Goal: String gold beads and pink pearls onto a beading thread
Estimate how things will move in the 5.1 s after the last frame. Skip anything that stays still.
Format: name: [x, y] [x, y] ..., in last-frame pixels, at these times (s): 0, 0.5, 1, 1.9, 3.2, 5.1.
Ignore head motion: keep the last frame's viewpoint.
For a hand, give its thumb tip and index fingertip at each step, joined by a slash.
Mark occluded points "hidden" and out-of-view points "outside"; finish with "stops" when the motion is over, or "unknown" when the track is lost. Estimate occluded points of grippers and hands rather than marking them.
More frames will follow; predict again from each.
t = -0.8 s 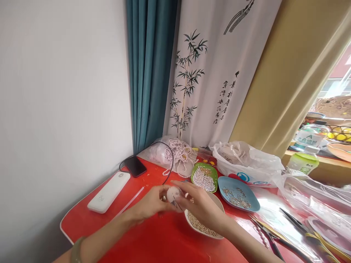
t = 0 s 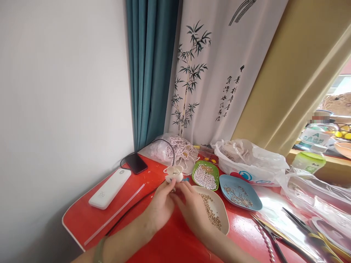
small white oval case: [174, 175] [178, 183] [180, 185] [177, 190] [163, 167] [161, 167]
beading thread with strung pearls: [268, 243] [268, 243] [268, 243] [268, 243] [268, 243] [231, 199]
left hand: [175, 177]/[179, 179] [182, 191]/[181, 183] [185, 193]/[184, 185] [180, 196]/[179, 186] [167, 162]/[162, 156] [202, 154]/[201, 153]
right hand: [174, 194]/[170, 192] [187, 180]/[182, 182] [185, 180]/[180, 183] [200, 205]/[190, 204] [244, 245]/[249, 242] [251, 211]/[244, 216]

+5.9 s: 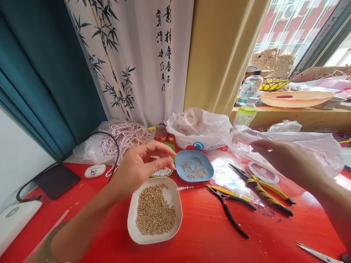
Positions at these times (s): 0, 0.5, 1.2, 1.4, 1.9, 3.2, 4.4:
beading thread with strung pearls: [184, 188] [202, 215] [199, 211] [201, 205] [198, 198] [190, 191] [189, 184]
left hand: [172, 159]/[173, 155] [183, 179]/[185, 180] [195, 203]/[198, 209] [197, 194]/[199, 200] [186, 198]/[188, 196] [185, 207]/[183, 213] [164, 187]/[163, 189]
right hand: [250, 147]/[244, 148] [182, 184]/[178, 183] [219, 262]/outside [215, 224]/[218, 234] [211, 194]/[213, 200] [210, 190]/[209, 198] [201, 187]/[199, 191]

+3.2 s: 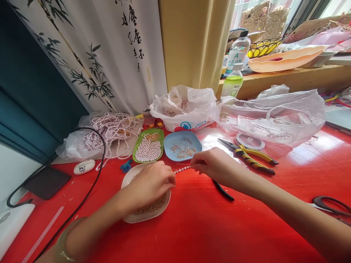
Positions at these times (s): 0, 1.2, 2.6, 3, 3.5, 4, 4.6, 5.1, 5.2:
beading thread with strung pearls: [182, 169] [180, 163] [158, 162] [158, 162] [157, 160] [157, 160] [157, 161] [162, 159] [163, 158]
left hand: [173, 183]/[172, 189] [150, 169]/[149, 171] [155, 156]/[155, 154] [156, 156]/[156, 155] [156, 157]/[156, 153] [145, 167]/[150, 168] [152, 175]/[158, 179] [149, 160]/[152, 162] [147, 156]/[150, 156]
right hand: [197, 164]/[196, 172] [187, 163]/[185, 167] [161, 165]/[164, 172] [162, 166]/[162, 172] [159, 164]/[162, 170] [158, 161]/[160, 168] [158, 162]/[161, 170] [163, 157]/[166, 165] [164, 156]/[166, 164]

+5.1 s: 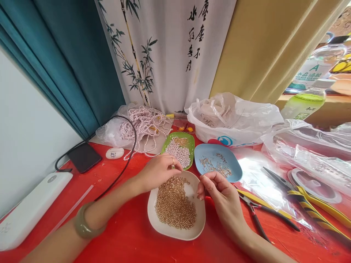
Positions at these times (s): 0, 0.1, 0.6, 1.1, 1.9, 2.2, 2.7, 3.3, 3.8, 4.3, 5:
pink pearl: hidden hidden hidden [192, 157] [195, 165] [196, 166] [199, 173] [203, 172] stops
left hand: [180, 170]/[182, 173] [178, 165]/[181, 166] [182, 154]/[185, 155] [191, 156]/[193, 155] [197, 166]/[195, 164] [197, 167]/[196, 164] [197, 173]/[197, 167] [186, 168]/[188, 171] [172, 154]/[175, 155] [182, 172]/[184, 176] [185, 184]/[189, 192]

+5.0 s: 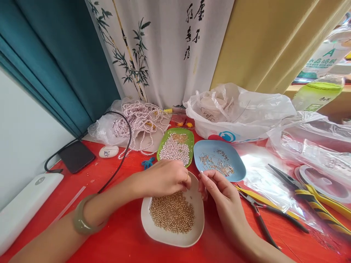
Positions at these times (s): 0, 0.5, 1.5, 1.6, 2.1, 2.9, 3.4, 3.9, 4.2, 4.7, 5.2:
left hand: [183, 185]/[187, 193] [186, 179]/[190, 183] [191, 178]/[193, 179] [192, 171]/[192, 170] [193, 163]/[191, 162] [196, 167]/[195, 166] [191, 160]/[194, 159] [177, 154]/[181, 155] [177, 154]/[179, 156] [177, 154]/[178, 155] [189, 161]/[190, 160]

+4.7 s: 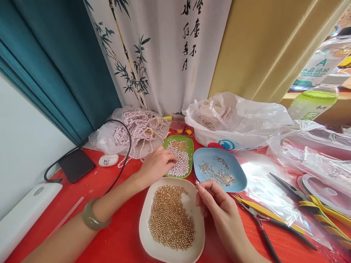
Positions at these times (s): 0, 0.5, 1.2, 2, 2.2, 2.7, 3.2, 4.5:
pink pearl: hidden [189, 171] [196, 178] [194, 181] [195, 178] [194, 175] [194, 177] [196, 180]
left hand: [176, 163]/[178, 163] [188, 171]/[189, 169] [195, 178]/[194, 176] [195, 182]/[194, 178] [195, 181]/[194, 177] [195, 176]/[194, 173] [194, 179]/[192, 175] [185, 188]/[189, 190]
right hand: [198, 186]/[198, 196] [202, 187]/[201, 198] [201, 191]/[203, 204] [200, 190]/[201, 201] [200, 190]/[201, 201] [201, 189]/[201, 199] [201, 188]/[202, 201] [199, 187]/[198, 197]

